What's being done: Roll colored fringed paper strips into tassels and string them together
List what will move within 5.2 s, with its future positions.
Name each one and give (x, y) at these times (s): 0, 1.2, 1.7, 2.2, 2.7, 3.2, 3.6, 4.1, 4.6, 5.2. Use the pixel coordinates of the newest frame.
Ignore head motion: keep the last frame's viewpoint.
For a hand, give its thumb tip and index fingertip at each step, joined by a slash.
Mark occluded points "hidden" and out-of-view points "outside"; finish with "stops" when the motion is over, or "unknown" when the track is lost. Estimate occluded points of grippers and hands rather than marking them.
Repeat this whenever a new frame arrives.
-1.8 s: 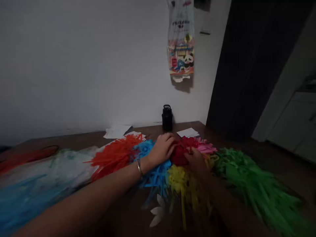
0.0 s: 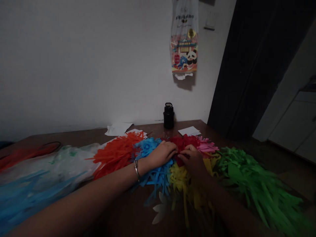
red fringed paper strip: (181, 150) (180, 150) (180, 149) (182, 149) (182, 147) (182, 143) (191, 135) (181, 152) hidden outside
left hand: (176, 152)/(177, 154) (176, 151)/(177, 153) (174, 154)/(175, 154) (180, 160)/(178, 163) (181, 159)/(181, 161) (173, 144)/(172, 144) (153, 127)/(150, 126) (191, 172)/(184, 124) unknown
right hand: (180, 154)/(178, 156) (182, 155)/(180, 157) (185, 155)/(184, 156) (190, 150)/(186, 148) (186, 157)/(181, 158) (195, 147)/(191, 149) (233, 136)/(232, 135) (194, 157)/(192, 164) outside outside

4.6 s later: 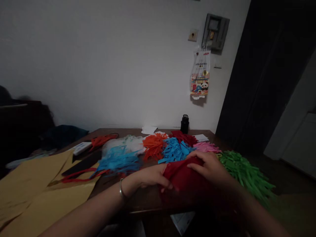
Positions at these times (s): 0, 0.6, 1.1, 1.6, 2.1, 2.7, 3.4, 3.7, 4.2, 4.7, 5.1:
red fringed paper strip: (187, 179) (155, 171) (154, 180) (163, 189) (157, 186) (155, 190) (157, 189) (153, 184) (160, 184) (156, 185) (155, 184)
left hand: (171, 189)/(183, 180) (121, 168)/(131, 164) (148, 208)/(152, 205) (145, 207)/(147, 207) (147, 205)/(149, 204) (141, 192)/(143, 199) (150, 197)/(148, 197) (131, 182)/(127, 183) (152, 193)/(156, 194) (145, 190)/(148, 192) (148, 191)/(147, 190)
right hand: (189, 165)/(185, 162) (168, 183)/(160, 182) (158, 198)/(156, 200) unknown

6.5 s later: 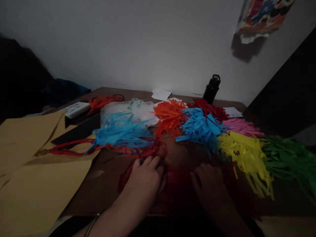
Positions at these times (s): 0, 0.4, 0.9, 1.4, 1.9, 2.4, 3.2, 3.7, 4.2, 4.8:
red fringed paper strip: (177, 178) (178, 181) (175, 181) (178, 182) (178, 181) (177, 182) (176, 183) (179, 186) (181, 183) (180, 175)
left hand: (162, 172)/(161, 177) (169, 181)/(170, 182) (168, 180)/(171, 184) (162, 177)/(162, 184) (163, 173)/(161, 177) (170, 179)/(171, 181) (172, 181)/(170, 187) (168, 180)/(168, 188) (173, 179)/(172, 185) (181, 197)/(188, 202)
right hand: (195, 172)/(194, 182) (195, 176)/(187, 178) (184, 178)/(180, 184) (197, 175)/(193, 182) (197, 174)/(194, 179) (191, 177)/(183, 181) (184, 180)/(182, 187) (198, 181)/(189, 188) (194, 178)/(187, 182) (192, 172)/(186, 177)

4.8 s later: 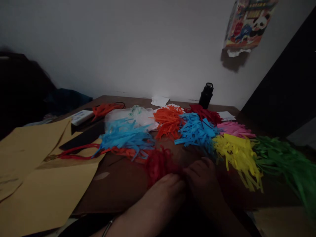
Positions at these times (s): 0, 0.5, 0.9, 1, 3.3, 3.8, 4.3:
red fringed paper strip: (179, 172) (207, 167) (209, 197) (211, 218) hidden (206, 186) (208, 193)
red fringed paper strip: hidden hidden (185, 160) (220, 124) stops
left hand: (181, 192)/(186, 196) (175, 185)/(175, 173) (170, 177)/(175, 177) (178, 195)/(187, 198) (148, 121)/(146, 119) unknown
right hand: (190, 169)/(184, 174) (264, 156)/(263, 152) unknown

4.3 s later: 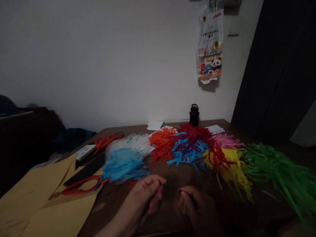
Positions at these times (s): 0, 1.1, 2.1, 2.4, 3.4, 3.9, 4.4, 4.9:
red fringed paper strip: (190, 207) (170, 218) (172, 214) (171, 214) (163, 216) (131, 148) (124, 154) (124, 154)
red fringed paper strip: (205, 140) (205, 140) (205, 140) (205, 140) (205, 140) (205, 140) (211, 135) (179, 197)
left hand: (161, 176)/(162, 181) (165, 206)/(170, 209) (167, 207)/(166, 211) (168, 209)/(166, 216) (144, 209)/(148, 212) (142, 147)/(143, 136) (204, 134)/(204, 137) (168, 206)/(182, 187)
right hand: (183, 194)/(177, 199) (173, 209)/(170, 217) (173, 211)/(174, 222) (174, 210)/(174, 220) (177, 214)/(172, 213) (183, 213)/(180, 194) unknown

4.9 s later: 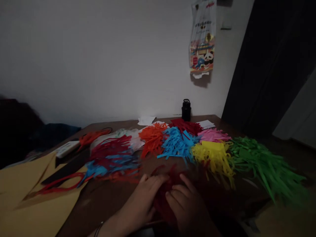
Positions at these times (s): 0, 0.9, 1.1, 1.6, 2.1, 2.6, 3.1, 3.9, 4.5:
red fringed paper strip: (167, 190) (159, 201) (157, 202) (162, 197) (161, 198) (161, 196) (163, 195) (159, 203) (162, 201)
left hand: (154, 199)/(169, 180) (148, 228)/(151, 199) (142, 222)/(148, 195) (142, 209)/(150, 209) (141, 194)/(145, 192) (139, 201)/(147, 204) (146, 206)/(151, 205) (149, 206)/(153, 207) (143, 195)/(145, 197)
right hand: (177, 198)/(166, 197) (171, 200)/(162, 198) (171, 199)/(162, 199) (171, 193)/(167, 202) (171, 187)/(168, 188) (172, 186)/(169, 186) (174, 183)/(171, 176) (165, 199)/(159, 205) (175, 185)/(175, 190)

